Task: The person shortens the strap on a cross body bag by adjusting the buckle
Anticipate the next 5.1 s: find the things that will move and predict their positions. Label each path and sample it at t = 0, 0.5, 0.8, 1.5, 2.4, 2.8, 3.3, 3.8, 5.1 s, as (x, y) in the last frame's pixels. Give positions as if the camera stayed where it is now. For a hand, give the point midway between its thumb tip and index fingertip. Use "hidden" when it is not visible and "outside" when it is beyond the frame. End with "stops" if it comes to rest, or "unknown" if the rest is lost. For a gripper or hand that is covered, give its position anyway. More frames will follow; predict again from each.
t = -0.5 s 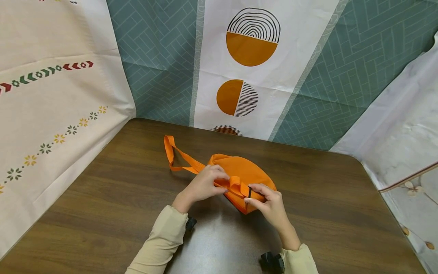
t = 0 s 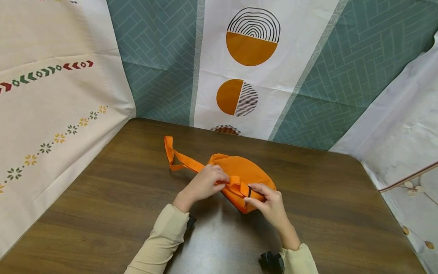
left hand: (226, 184) (224, 183) (219, 181) (212, 177) (230, 188) (227, 185) (218, 181) (208, 177) (229, 191)
right hand: (245, 195) (246, 194) (246, 195) (248, 194) (247, 194) (250, 194) (252, 194) (253, 196) (250, 210)

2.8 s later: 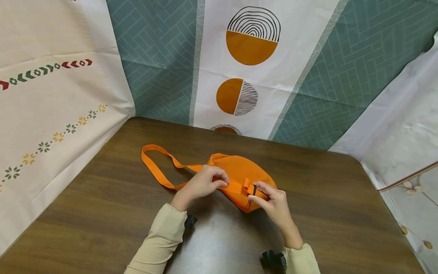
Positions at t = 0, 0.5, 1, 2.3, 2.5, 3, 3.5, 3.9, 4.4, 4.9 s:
left hand: (227, 185) (218, 181) (208, 177) (228, 190) (224, 193) (212, 192) (202, 189) (197, 192) (190, 191) (186, 186)
right hand: (250, 194) (252, 194) (253, 195) (250, 210) (250, 209) (257, 218) (270, 227) (281, 225) (296, 221) (300, 217)

